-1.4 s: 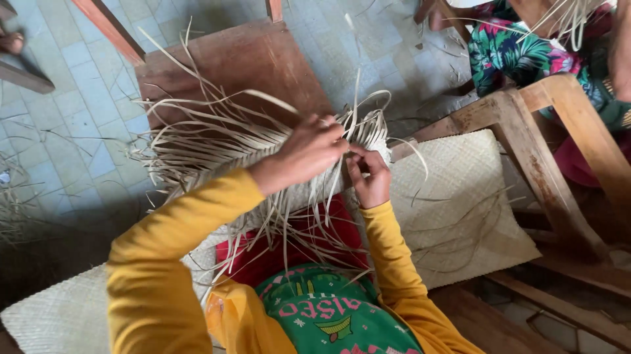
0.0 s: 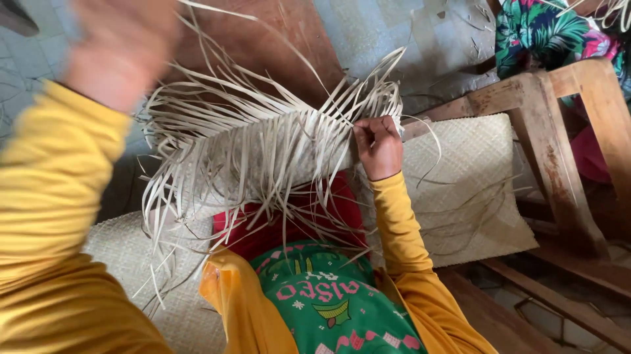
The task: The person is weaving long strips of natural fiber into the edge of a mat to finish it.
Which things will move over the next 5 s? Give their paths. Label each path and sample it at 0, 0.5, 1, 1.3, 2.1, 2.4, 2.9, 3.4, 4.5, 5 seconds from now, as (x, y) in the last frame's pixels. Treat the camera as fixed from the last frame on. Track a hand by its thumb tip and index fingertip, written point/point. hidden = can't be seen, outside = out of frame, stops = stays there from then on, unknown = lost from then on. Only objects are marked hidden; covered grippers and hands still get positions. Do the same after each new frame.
woven mat with loose fiber strips: (271, 152) (281, 150) (278, 147) (275, 146) (277, 145) (277, 146) (278, 150) (281, 157) (280, 166) (283, 165)
left hand: (200, 35)/(196, 59) (316, 92)/(325, 85) (301, 102)/(314, 114) (308, 101)/(316, 104) (301, 102)/(302, 115) (308, 103)/(301, 116) (309, 106)/(301, 120) (320, 112)/(309, 128) (318, 120)/(314, 139) (313, 115)/(306, 133)
right hand: (358, 126)/(357, 124) (355, 122)/(354, 119) (344, 104)/(336, 106) (325, 94)/(323, 93) (323, 113)/(324, 111) (311, 128)/(310, 123) (325, 133)/(320, 126) (313, 145)/(321, 134) (327, 147)/(326, 139) (394, 114)/(391, 109)

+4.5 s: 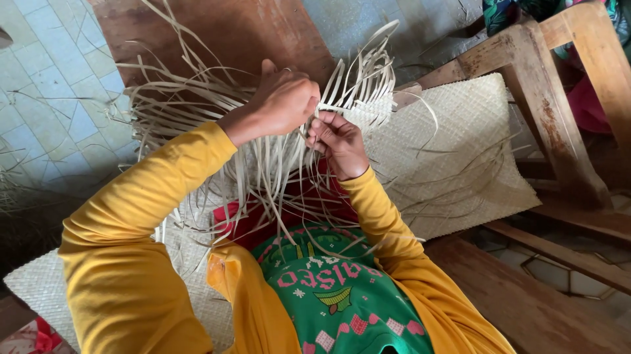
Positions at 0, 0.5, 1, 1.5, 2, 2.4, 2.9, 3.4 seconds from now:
left hand: (304, 98)/(302, 117) (298, 93)/(293, 113) (302, 90)/(295, 107) (310, 90)/(298, 103) (306, 91)/(295, 103) (316, 93)/(302, 108) (309, 98)/(297, 112) (313, 93)/(298, 106)
right hand: (316, 125)/(315, 117) (378, 79)/(374, 73) (323, 86)/(323, 86) (312, 112)/(311, 109) (322, 114)/(314, 111) (315, 119)/(317, 116) (359, 88)/(354, 86) (334, 88)/(336, 94)

